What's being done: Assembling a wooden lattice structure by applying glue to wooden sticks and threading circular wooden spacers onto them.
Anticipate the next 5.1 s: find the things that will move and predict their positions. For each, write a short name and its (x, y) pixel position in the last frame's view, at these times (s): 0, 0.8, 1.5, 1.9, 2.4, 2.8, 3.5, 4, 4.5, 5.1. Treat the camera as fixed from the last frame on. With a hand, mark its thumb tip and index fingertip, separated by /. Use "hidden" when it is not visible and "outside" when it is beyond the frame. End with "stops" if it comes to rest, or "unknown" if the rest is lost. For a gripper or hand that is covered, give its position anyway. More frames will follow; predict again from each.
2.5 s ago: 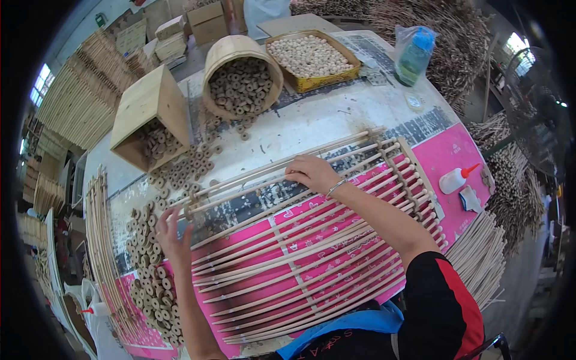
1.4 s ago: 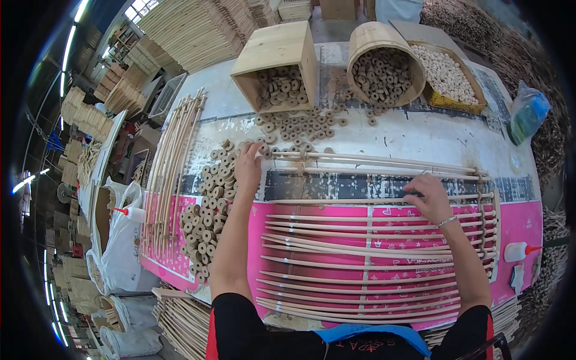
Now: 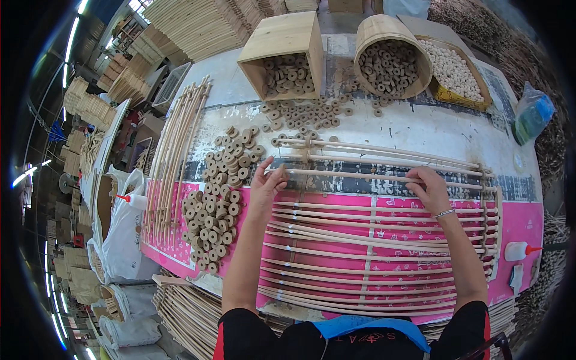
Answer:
long wooden stick: (380, 209) (380, 209) (380, 209) (379, 209) (380, 192) (374, 192) (379, 190) (388, 187) (382, 186) (382, 183)
round wooden spacer: (282, 171) (303, 164) stops
round wooden spacer: hidden hidden hidden (254, 147) (261, 176) (279, 181) (294, 183) (309, 179) (303, 180) (304, 179)
left hand: (278, 170)/(273, 159) (286, 171)/(259, 150) (288, 169)/(284, 152) (258, 154)/(259, 144) (256, 179)/(259, 169) (274, 182)/(272, 170) (284, 184)/(277, 170) (292, 189)/(291, 165) (293, 188)/(296, 172) (266, 158)/(263, 138)
right hand: (411, 182)/(411, 178) (408, 177)/(411, 176) (414, 178)/(417, 174) (400, 209)/(404, 202) (407, 199)/(409, 195) (401, 199)/(403, 195) (392, 192)/(394, 190) (401, 190)/(404, 188) (395, 190)/(400, 186) (400, 196)/(404, 192)

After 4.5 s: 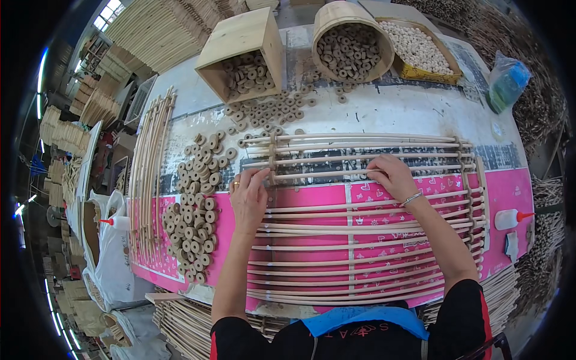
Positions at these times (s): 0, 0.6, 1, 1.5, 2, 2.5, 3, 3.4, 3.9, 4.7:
long wooden stick: (358, 205) (358, 205) (356, 204) (351, 190) (355, 187) (351, 182) (351, 182) (358, 184) (356, 183) (362, 180)
round wooden spacer: hidden hidden (234, 155) (229, 184) (242, 188) (263, 186) (261, 189) (271, 191) (273, 188) hidden
left hand: (265, 187)/(266, 171) (235, 161)/(230, 142) (236, 162)/(233, 150) (226, 184)/(230, 177) (235, 190)/(239, 182) (258, 191)/(244, 177) (242, 195)/(221, 181) (269, 201)/(267, 180) (275, 199)/(272, 180) (336, 193)/(342, 181)
right hand: (370, 175)/(374, 170) (375, 180)/(379, 175) (373, 206)/(375, 200) (374, 191)/(376, 188) (372, 191)/(374, 186) (371, 186)/(373, 180) (360, 184)/(362, 180) (366, 186)/(369, 182) (366, 188)/(369, 178) (423, 221)/(424, 215)

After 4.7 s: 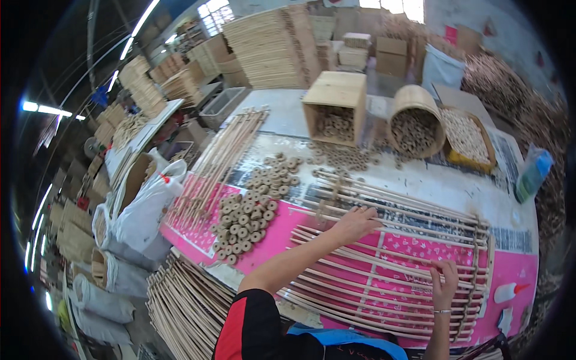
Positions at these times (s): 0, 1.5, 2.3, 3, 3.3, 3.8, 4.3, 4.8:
long wooden stick: (396, 223) (216, 164) hidden hidden hidden hidden hidden hidden
long wooden stick: (394, 231) (219, 166) hidden hidden hidden hidden hidden hidden
long wooden stick: (389, 253) (389, 253) (387, 255) (392, 237) (390, 234) (389, 228) (391, 225) (395, 224)
round wooden spacer: hidden hidden (286, 189) (297, 194) (306, 198) (323, 203) (333, 196) (332, 202)
left hand: (372, 232)/(379, 225) (215, 171)/(213, 167) (286, 201)/(289, 187) (293, 193)/(298, 191) (303, 197)/(306, 192) (317, 201)/(309, 191) (307, 197)/(296, 177) (324, 210)/(329, 197)
right hand: (433, 270)/(434, 265) (397, 264)/(398, 259) (407, 258)/(408, 250) (409, 244)/(410, 241) (406, 242)/(407, 238) (409, 233)/(411, 231) (404, 227)/(406, 225) (407, 227)/(409, 225)

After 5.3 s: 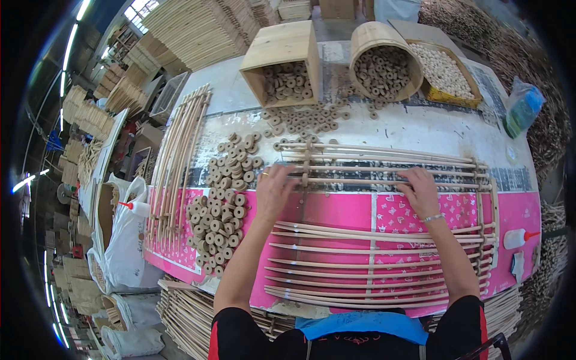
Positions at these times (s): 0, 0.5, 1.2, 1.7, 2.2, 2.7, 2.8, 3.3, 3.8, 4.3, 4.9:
long wooden stick: (378, 234) (378, 232) (378, 232) (375, 241) (375, 225) (376, 214) (375, 211) (376, 200) (381, 194) (379, 193) (379, 190)
round wooden spacer: hidden (256, 159) (261, 202) (258, 203) (255, 211) (273, 206) (276, 204) (279, 197) (298, 195) stops
left hand: (291, 181)/(288, 167) (259, 167)/(259, 158) (262, 207)/(263, 197) (255, 210)/(257, 199) (248, 210)/(258, 201) (266, 205)/(274, 204) (268, 203)/(276, 203) (269, 196)/(275, 192) (269, 201)/(266, 199) (298, 203)/(297, 185) (251, 182)/(245, 170)
right hand: (401, 184)/(404, 179) (402, 237)/(404, 228) (399, 242)/(401, 232) (401, 246)/(403, 242) (408, 233)/(411, 228) (403, 221)/(406, 217) (402, 218)/(404, 214) (386, 203)/(391, 200) (394, 199)/(398, 194) (397, 197)/(401, 193) (395, 232)/(400, 223)

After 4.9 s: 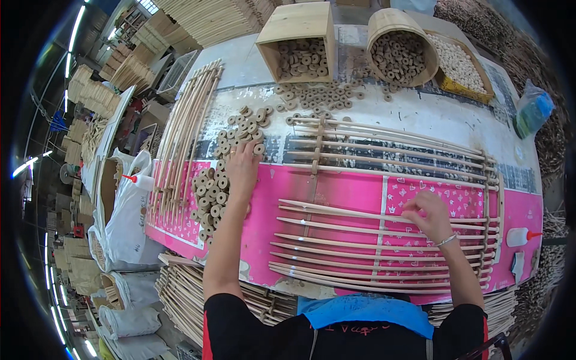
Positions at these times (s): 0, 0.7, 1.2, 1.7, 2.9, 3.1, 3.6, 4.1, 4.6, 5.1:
long wooden stick: (387, 217) (386, 215) (384, 206) (384, 195) (392, 188) (390, 188) stops
round wooden spacer: (252, 147) (268, 160) (269, 184) (290, 183) (317, 181) (312, 184) stops
round wooden spacer: hidden hidden hidden hidden hidden hidden hidden (248, 168) (257, 181) (270, 207)
left hand: (261, 156)/(257, 142) (267, 166)/(264, 158) (262, 184)/(270, 177) (285, 184)/(291, 180) (296, 190)/(293, 171) (305, 193)/(307, 174) (267, 174)/(263, 162) (253, 175)/(250, 164) (265, 188)/(262, 179) (274, 212)/(273, 201)
right hand: (405, 215)/(410, 207) (399, 221)/(404, 217) (408, 214)/(409, 209) (406, 203)/(409, 198) (401, 193)/(403, 187) (400, 192)/(402, 187) (403, 201)/(406, 194) (401, 223)/(404, 217) (401, 218)/(403, 215) (412, 213)/(416, 207)

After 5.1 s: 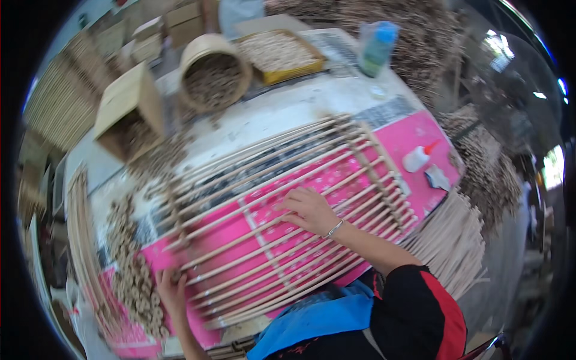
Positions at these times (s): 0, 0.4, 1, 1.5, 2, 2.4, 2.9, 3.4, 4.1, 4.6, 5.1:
white glue bottle with red nozzle: (417, 159) (416, 158) (238, 231) (199, 255) (197, 257) (197, 257) (227, 239) (412, 147) (417, 161) stops
long wooden stick: (277, 220) (275, 222) (268, 221) (270, 223) (269, 223) (270, 224) (282, 218) (277, 220) (275, 218) (262, 217) (264, 220)
round wooden spacer: (176, 274) (174, 278) (182, 265) (184, 264) (184, 264) (184, 264) (178, 268) (173, 271) (177, 264) (160, 265) (163, 268)
left hand: (183, 277)/(175, 269) (181, 274)/(177, 266) (189, 265)/(183, 260) (191, 263)/(186, 259) (191, 264)/(187, 259) (191, 263)/(186, 260) (189, 265)/(185, 261) (181, 268)/(177, 264) (185, 265)/(178, 256) (153, 266)/(156, 256) (154, 265)/(156, 255)
right hand: (290, 212)/(291, 204) (417, 161)/(427, 158) (269, 230)/(255, 204) (236, 245)/(219, 228) (235, 245)/(218, 229) (235, 246)/(220, 230) (253, 239)/(240, 218) (407, 150)/(413, 142) (340, 194)/(339, 188) (333, 191)/(331, 186) (332, 195)/(329, 191)

